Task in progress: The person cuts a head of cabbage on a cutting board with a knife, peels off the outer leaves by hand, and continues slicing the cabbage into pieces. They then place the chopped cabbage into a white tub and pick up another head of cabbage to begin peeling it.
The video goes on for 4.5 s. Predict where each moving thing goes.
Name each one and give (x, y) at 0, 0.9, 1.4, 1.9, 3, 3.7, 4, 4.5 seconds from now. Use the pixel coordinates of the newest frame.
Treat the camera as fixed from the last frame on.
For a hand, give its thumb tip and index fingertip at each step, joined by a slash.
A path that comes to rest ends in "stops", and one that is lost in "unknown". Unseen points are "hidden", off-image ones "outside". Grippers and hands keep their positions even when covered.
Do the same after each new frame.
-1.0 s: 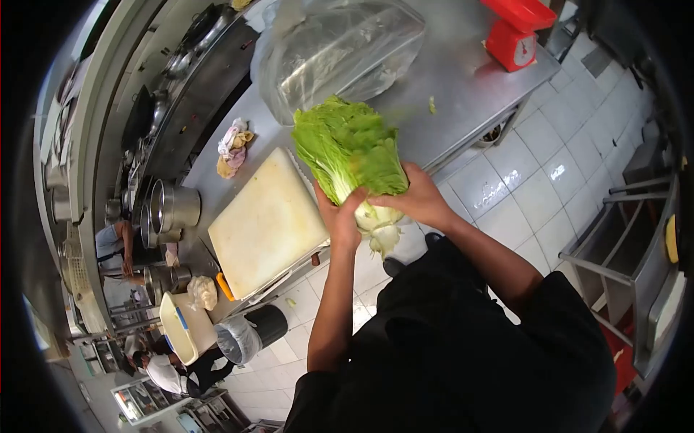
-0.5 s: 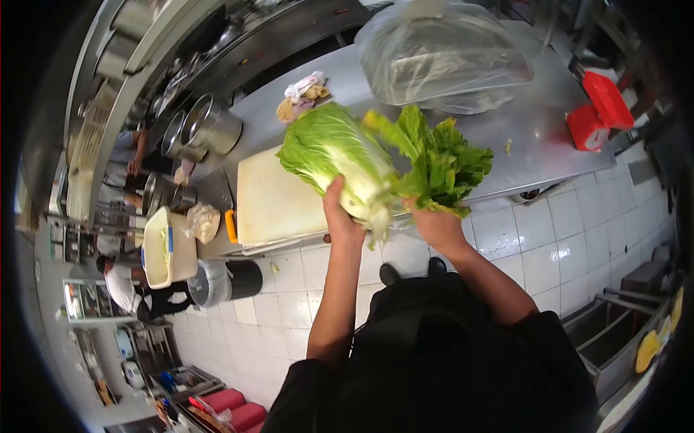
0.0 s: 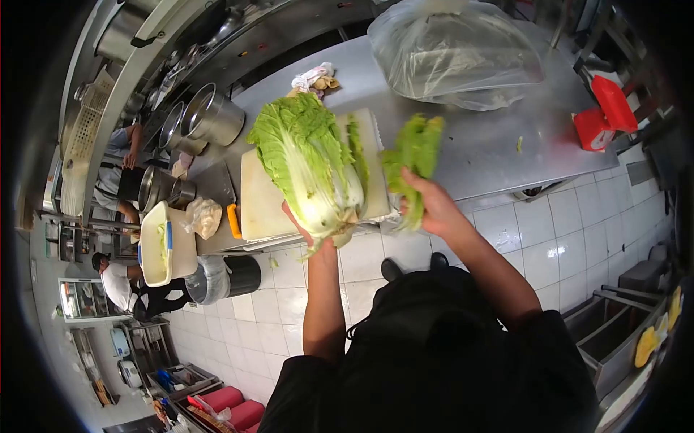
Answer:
head of napa cabbage: (309, 165) (264, 173) (287, 167) (297, 164) (313, 160) (302, 181) (299, 176) (279, 181)
bunch of outer cabbage leaves: (412, 168) (401, 180) (331, 151) (375, 143) (395, 152) (420, 171) (402, 155) (184, 254)
left hand: (288, 198)/(307, 180) (251, 193)/(262, 170) (298, 200)/(291, 177) (309, 193)/(300, 173) (303, 182)/(308, 167) (286, 187)/(283, 186) (282, 189)/(286, 185) (297, 222)/(289, 202)
right hand: (405, 178)/(393, 179) (392, 215)/(389, 204) (332, 186)/(337, 160) (362, 182)/(364, 162) (391, 194)/(385, 176) (411, 211)/(407, 194) (389, 199)/(388, 176) (203, 278)/(190, 253)

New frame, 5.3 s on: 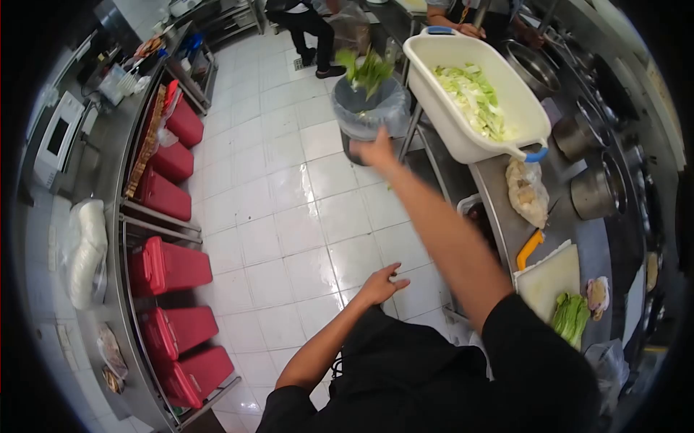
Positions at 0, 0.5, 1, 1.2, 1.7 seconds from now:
left hand: (408, 282)/(399, 264) (474, 331)/(491, 313) (551, 355)/(578, 363) (552, 353)/(574, 367) (528, 332)/(562, 305)
right hand: (354, 144)/(382, 124) (503, 328)/(506, 319) (538, 409)/(542, 409) (542, 405)/(547, 404) (551, 339)/(557, 332)

